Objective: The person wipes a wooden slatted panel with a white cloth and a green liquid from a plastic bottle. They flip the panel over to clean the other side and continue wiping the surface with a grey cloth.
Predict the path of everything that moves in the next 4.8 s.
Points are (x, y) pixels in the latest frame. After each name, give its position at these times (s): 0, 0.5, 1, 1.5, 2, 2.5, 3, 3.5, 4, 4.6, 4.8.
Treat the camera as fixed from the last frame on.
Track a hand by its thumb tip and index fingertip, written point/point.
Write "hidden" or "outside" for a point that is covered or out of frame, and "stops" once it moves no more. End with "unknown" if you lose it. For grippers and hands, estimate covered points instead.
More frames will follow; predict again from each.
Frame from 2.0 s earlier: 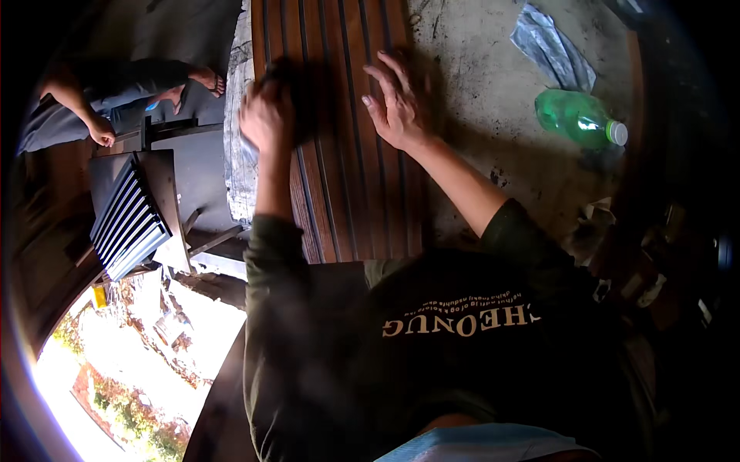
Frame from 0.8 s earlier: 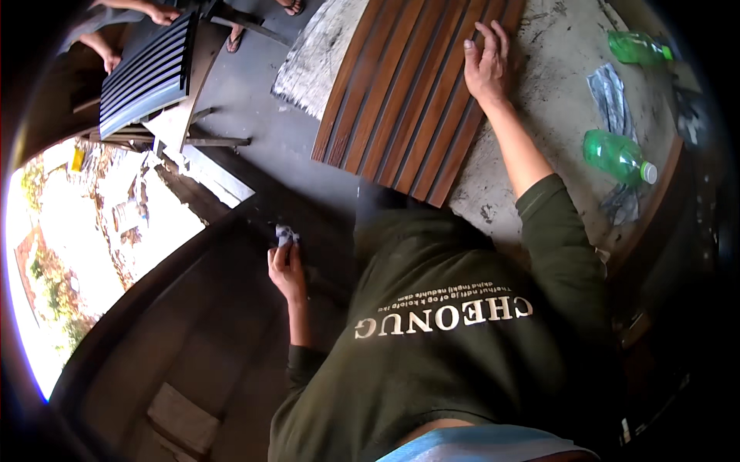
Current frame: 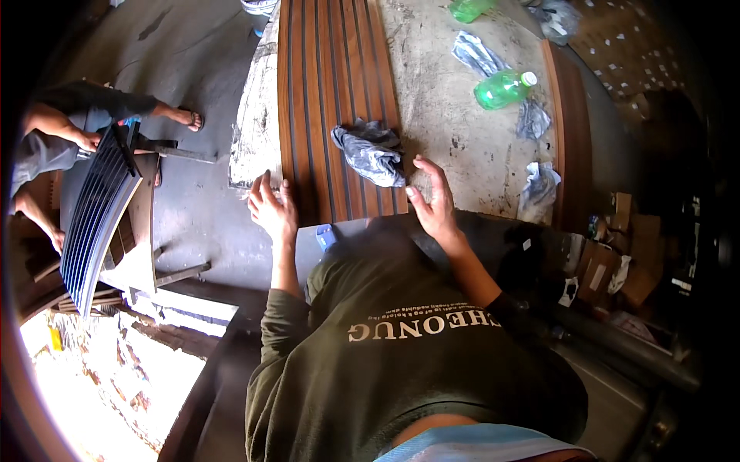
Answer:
grey cloth: (370, 151) (390, 99) (307, 85) (308, 62) (307, 146) (468, 75) stops
white cloth: (538, 191) (538, 191) (538, 191) (538, 191) (538, 191) (538, 191) (538, 191) (538, 191) (531, 177) (483, 138) (461, 126)
left hand: (283, 182)/(265, 174) (310, 182)/(280, 169) (309, 193)/(282, 177) unknown
right hand: (407, 187)/(419, 161) (391, 114)/(398, 94) (300, 105)/(298, 85) (298, 67)/(297, 52) (312, 156)/(305, 136) (434, 142)/(472, 111) (396, 214)/(396, 189) (496, 170)/(482, 174) (523, 174)/(527, 165) (486, 159)/(481, 138) (494, 172)/(492, 155)

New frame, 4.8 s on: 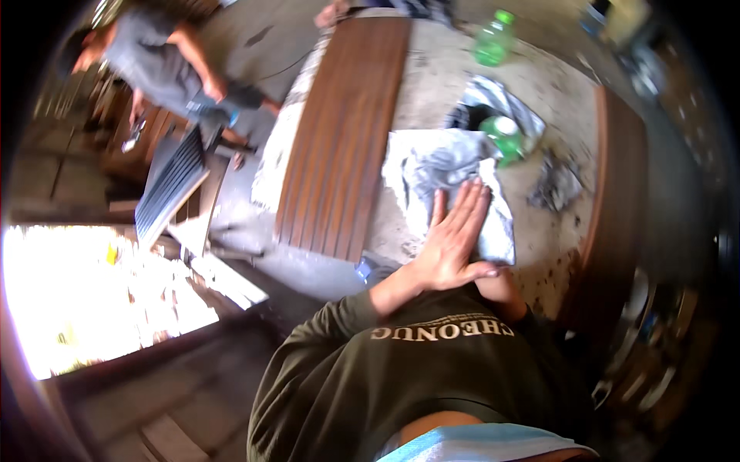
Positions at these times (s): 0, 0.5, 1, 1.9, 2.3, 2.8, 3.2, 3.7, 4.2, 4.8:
white cloth: (445, 185) (428, 127) (345, 181) (260, 203) (274, 226) (257, 218) (284, 218) (265, 221) (288, 227) (253, 225)
left hand: (498, 280)/(481, 194) (369, 258)/(356, 241) (355, 245)/(357, 234) (312, 229)/(308, 238) (322, 227)/(306, 235) (324, 225)/(318, 233) (327, 227)/(319, 232) (278, 225)/(271, 222) (315, 207)/(289, 196) (268, 204)/(249, 196)
right hand: (484, 241)/(489, 221) (436, 143)/(441, 121) (348, 195)/(326, 184) (247, 219)/(259, 213) (298, 238)/(283, 245) (280, 222)/(268, 232) (312, 226)/(298, 234) (289, 230)/(278, 224) (288, 174)/(276, 151) (285, 171)/(275, 148)

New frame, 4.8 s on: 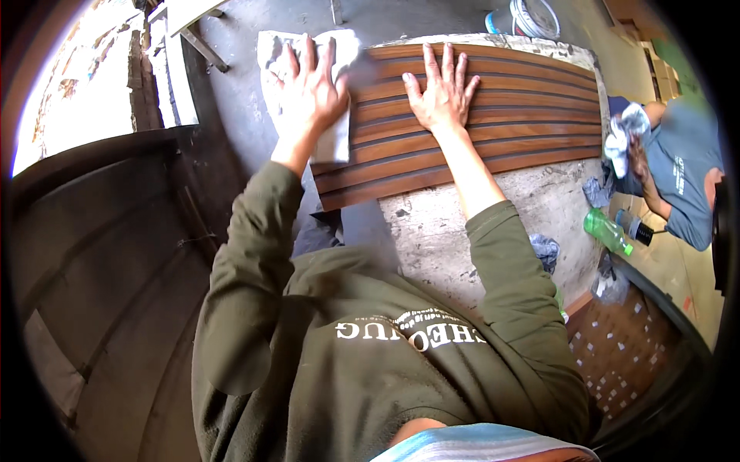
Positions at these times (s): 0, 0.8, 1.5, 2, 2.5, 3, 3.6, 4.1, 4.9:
white cloth: (306, 92) (333, 186) (308, 88) (270, 83) (389, 86) (428, 70) (307, 95) (325, 79) (369, 72)
left hand: (348, 84)/(339, 48) (331, 174)/(303, 139) (300, 66)/(294, 62) (261, 59)/(257, 59) (412, 116)/(429, 75) (451, 101)/(474, 75) (316, 98)/(347, 86) (351, 85)/(375, 79) (386, 82)/(409, 81)

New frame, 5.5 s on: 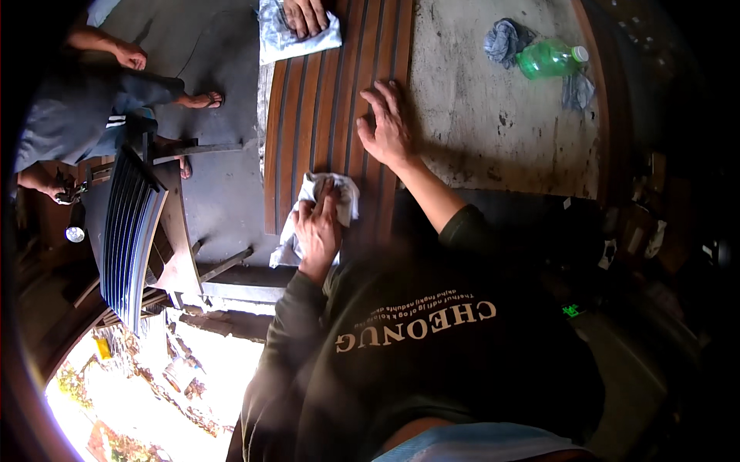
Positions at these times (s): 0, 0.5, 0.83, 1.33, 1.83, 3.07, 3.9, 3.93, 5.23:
white cloth: (318, 214) (321, 217) (324, 174) (352, 216) (366, 169) (368, 9) (373, 279) (371, 270) (547, 131)
left hand: (330, 206)/(335, 187) (334, 209)/(334, 184) (334, 166)/(341, 142) (357, 219)/(372, 197) (377, 165)/(388, 147) (383, 1)/outside (366, 296)/(353, 283) (369, 286)/(354, 273) (526, 85)/(518, 32)
right hand: (363, 121)/(369, 94) (365, 119)/(367, 93) (380, 105)/(377, 82) (396, 90)/(400, 63) (401, 87)/(401, 62) (409, 74)/(408, 40) (392, 72)/(395, 36) (386, 76)/(387, 38) (572, 132)/(557, 104)

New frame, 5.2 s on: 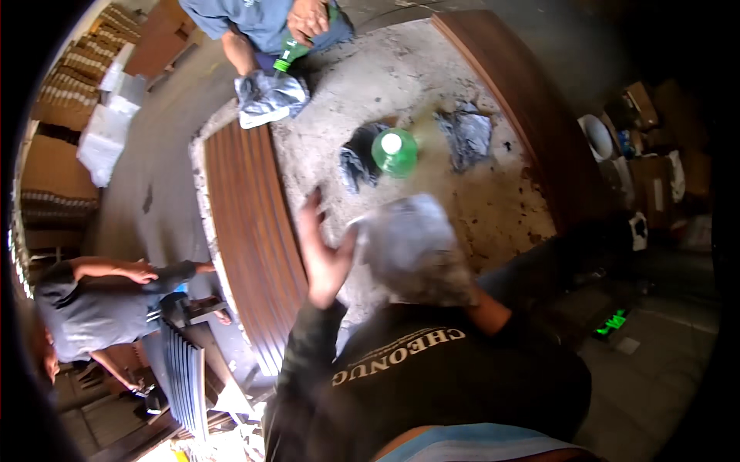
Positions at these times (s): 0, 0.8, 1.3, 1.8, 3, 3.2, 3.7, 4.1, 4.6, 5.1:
white cloth: (410, 246) (439, 191) (384, 228) (400, 223) (485, 217) (429, 205) (284, 295) (294, 326) (278, 293) (229, 170)
green plastic bottle with white cap: (394, 151) (385, 237) (327, 287) (334, 277) (416, 170) stops
left hand: (359, 225)/(317, 188) (391, 242)/(377, 203) (349, 286)/(328, 247) (347, 285)/(337, 243) (427, 193)/(399, 145) (370, 226)/(345, 199) (261, 341)/(262, 348) (260, 340)/(262, 347) (265, 345)/(260, 347) (265, 347)/(262, 349)
right hand: (456, 214)/(404, 215) (481, 175)/(431, 176) (422, 187)/(372, 196) (426, 190)/(377, 198) (524, 244)/(495, 234) (504, 240)/(481, 225) (291, 303)/(266, 302) (305, 332)/(279, 331) (282, 300)/(258, 288) (220, 181)/(214, 159)

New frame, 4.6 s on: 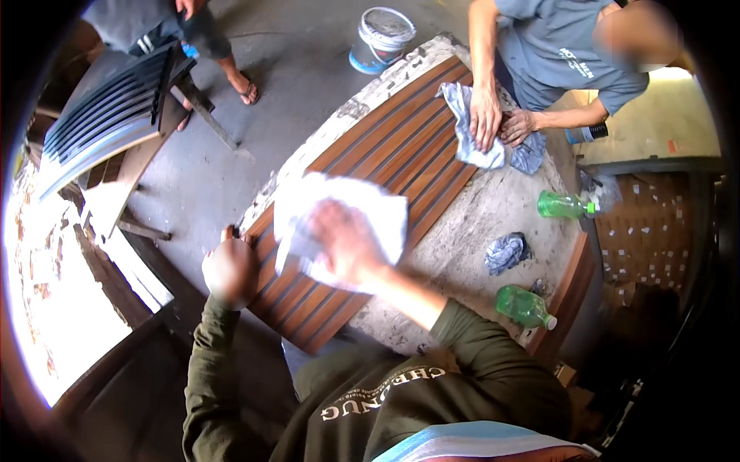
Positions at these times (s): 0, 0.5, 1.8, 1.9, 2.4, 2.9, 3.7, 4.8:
white cloth: (341, 228) (430, 94) (247, 242) (246, 239) (383, 224) (283, 274) (274, 256) (358, 201)
left hand: (244, 237)/(230, 228) (241, 240)/(230, 234) (201, 321)/(217, 319) (197, 333)/(212, 332) (183, 285)/(198, 279) (240, 224)/(243, 231) (246, 227)/(252, 231) (245, 230)/(251, 230)
right hand: (333, 235)/(330, 195) (415, 86)/(435, 71) (220, 259)/(228, 247) (216, 254)/(228, 245) (356, 210)/(360, 202) (256, 296)/(248, 264) (252, 261)/(259, 248) (325, 188)/(340, 180)

